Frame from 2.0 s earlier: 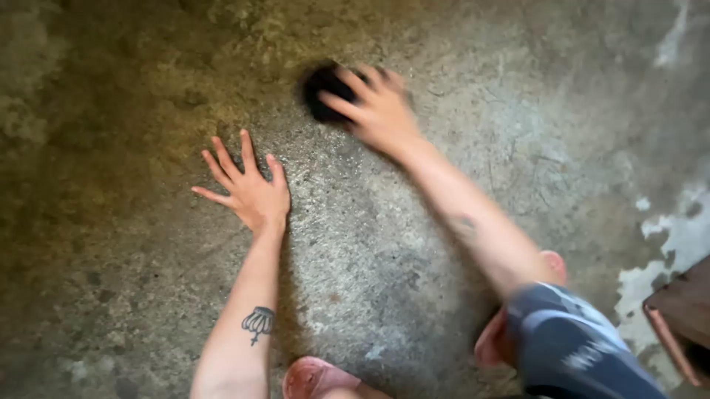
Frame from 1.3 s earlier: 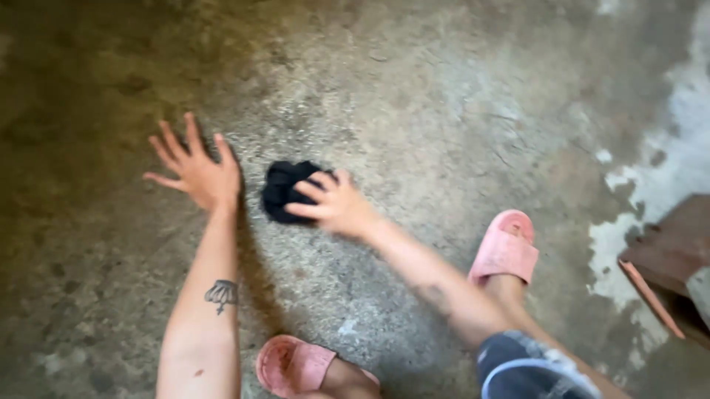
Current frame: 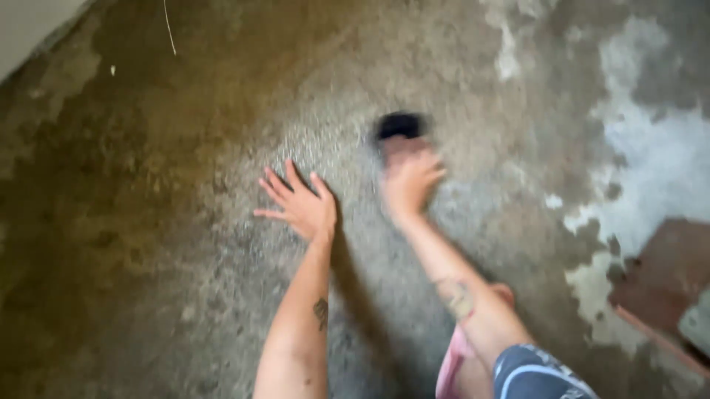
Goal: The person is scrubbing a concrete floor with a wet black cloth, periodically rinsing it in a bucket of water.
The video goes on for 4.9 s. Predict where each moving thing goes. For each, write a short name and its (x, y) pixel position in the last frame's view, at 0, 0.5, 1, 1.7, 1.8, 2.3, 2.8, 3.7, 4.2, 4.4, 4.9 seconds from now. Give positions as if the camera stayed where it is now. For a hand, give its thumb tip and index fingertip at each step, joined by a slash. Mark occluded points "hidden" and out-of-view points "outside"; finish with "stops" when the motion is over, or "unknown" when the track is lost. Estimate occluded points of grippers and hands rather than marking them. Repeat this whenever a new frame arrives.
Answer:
black cloth: (401, 135) (449, 7) (330, 157) (379, 175) (385, 164) (439, 132) (409, 45) (335, 243) outside outside outside
left hand: (314, 175)/(286, 160) (317, 178)/(284, 164) (311, 189)/(279, 166) (304, 183)/(280, 168) (304, 182)/(281, 167) (306, 176)/(283, 162) (310, 176)/(279, 164) (250, 305)/(224, 268) outside outside outside
right hand: (387, 172)/(405, 152) (451, 36)/(444, 19) (351, 176)/(334, 167) (385, 209)/(373, 184) (393, 177)/(395, 158) (404, 165)/(438, 122) (395, 69)/(400, 43) (348, 232)/(317, 229) outside outside outside

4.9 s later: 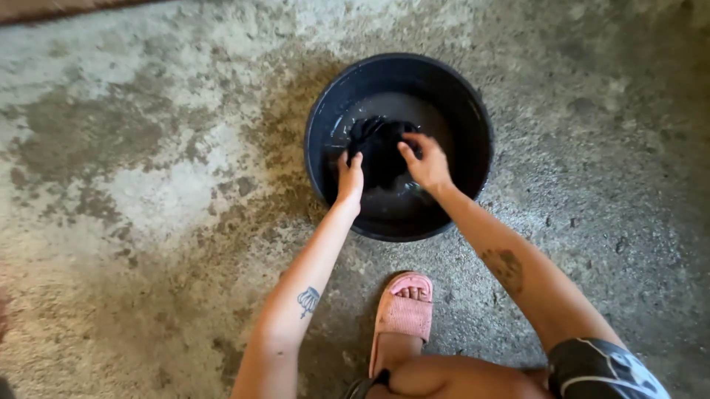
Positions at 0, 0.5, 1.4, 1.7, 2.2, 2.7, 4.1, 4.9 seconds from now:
black cloth: (382, 150) (371, 147) (388, 114) (384, 120) (409, 118) (383, 150) (415, 133) (376, 143)
left hand: (363, 154)/(348, 150) (368, 140)/(348, 134) (374, 116)/(347, 85) (342, 145)/(336, 140) (379, 153)/(377, 126) (370, 159)/(368, 136) (412, 133)/(395, 122) (369, 134)/(362, 130)
right hand: (401, 144)/(405, 136) (372, 153)/(374, 125) (399, 107)/(399, 90) (387, 152)/(369, 118) (409, 118)/(416, 88) (390, 171)/(381, 134) (457, 129)/(423, 121) (382, 130)/(379, 135)

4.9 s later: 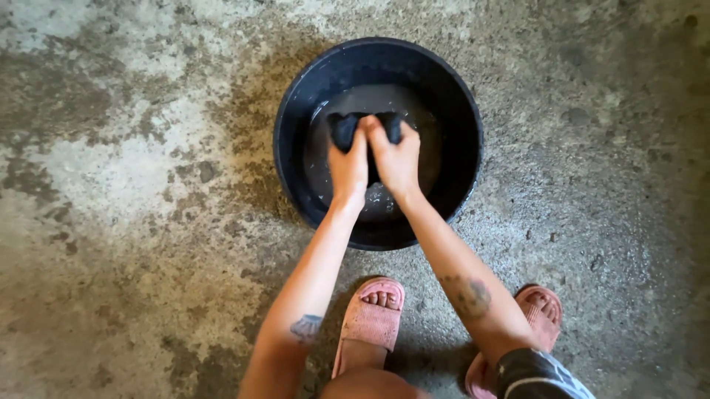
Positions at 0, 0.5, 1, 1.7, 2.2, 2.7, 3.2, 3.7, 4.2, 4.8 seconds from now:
black cloth: (366, 133) (366, 165) (318, 160) (449, 131) (568, 157) (524, 91) (394, 108) (436, 77) (302, 120) (285, 103)
black plastic bucket: (378, 143) (378, 143) (383, 154) (560, 148) (642, 204) (620, 213) stops
left hand: (360, 123)/(352, 118) (360, 146)/(376, 149) (278, 132)/(286, 125) (437, 77)/(462, 100) (588, 120)/(588, 143) (610, 41)/(534, 40) (388, 55)/(383, 60) (270, 108)/(247, 94) (240, 119)/(230, 103) (257, 130)/(231, 106)
right hand: (374, 120)/(370, 125) (352, 169)/(361, 151) (441, 145)/(453, 73) (639, 168)/(650, 174) outside (551, 151)/(630, 81) (408, 88)/(397, 91) (413, 97)/(430, 61) (314, 160)/(279, 130) (293, 127)/(270, 106)

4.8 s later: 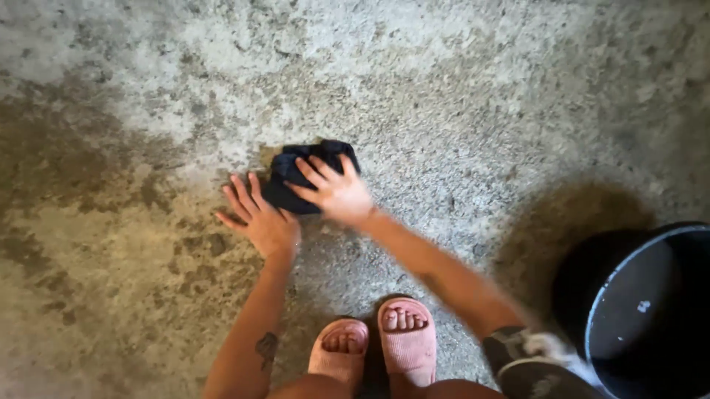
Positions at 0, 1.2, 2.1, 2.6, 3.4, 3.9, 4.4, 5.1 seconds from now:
black cloth: (313, 175) (365, 146) (404, 168) (302, 260) (297, 280) (515, 151) (479, 98) (435, 6)
left hand: (278, 201)/(248, 173) (278, 197)/(250, 177) (276, 196)/(248, 177) (249, 201)/(221, 186) (296, 204)/(258, 175) (281, 168)/(260, 112) (284, 94)/(243, 72) (291, 95)/(249, 71)
right hand: (319, 202)/(296, 181) (333, 187)/(359, 139) (415, 188)/(391, 177) (301, 285)/(280, 278) (304, 297)/(278, 293) (492, 176)/(510, 152) (482, 135)/(469, 110) (446, 38)/(424, 9)

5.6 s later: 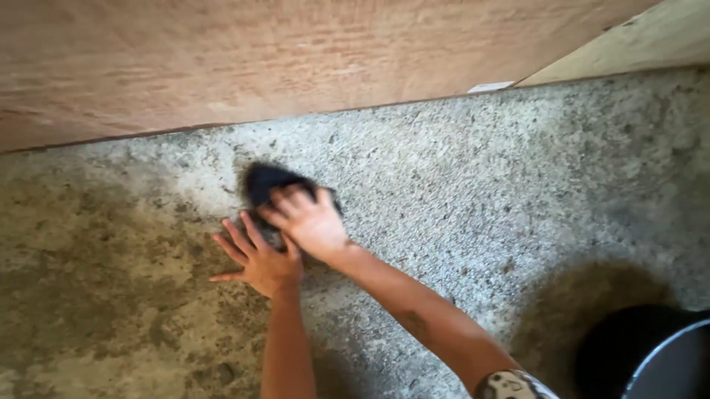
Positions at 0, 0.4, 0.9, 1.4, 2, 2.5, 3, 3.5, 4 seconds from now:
black cloth: (286, 194) (450, 124) (318, 155) (393, 176) (367, 163) (403, 246) (463, 144) (401, 277) (524, 198)
left hand: (286, 226)/(242, 212) (279, 222)/(240, 209) (283, 225)/(242, 211) (280, 222)/(239, 209) (283, 219)/(241, 207) (282, 221)/(241, 209) (283, 218)/(243, 206) (329, 185)/(297, 170) (417, 171)/(381, 152)
right hand: (287, 231)/(265, 207) (444, 154)/(443, 123) (330, 186)/(308, 167) (421, 160)/(414, 143) (330, 184)/(333, 151) (389, 281)/(376, 250) (453, 177)/(447, 148) (395, 305)/(377, 291) (495, 212)/(511, 184)

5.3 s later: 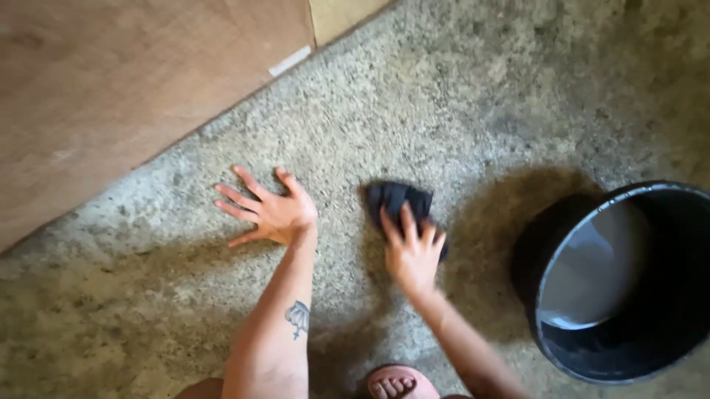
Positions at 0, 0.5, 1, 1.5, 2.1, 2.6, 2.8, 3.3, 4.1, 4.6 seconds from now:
black cloth: (404, 213) (369, 126) (367, 103) (376, 284) (293, 353) (325, 286) (244, 327) outside (203, 283) (239, 373)
left hand: (278, 166)/(233, 167) (281, 171)/(235, 171) (283, 173)/(235, 172) (297, 186)/(246, 176) (248, 362)/(217, 353) outside outside outside stops
right hand: (394, 241)/(384, 212) (357, 160)/(346, 116) (346, 130)/(347, 90) (374, 309)/(351, 290) (292, 390)/(281, 385) (319, 304)/(308, 287) (253, 344)/(236, 329) outside (231, 298)/(200, 293) (264, 386)/(241, 388)

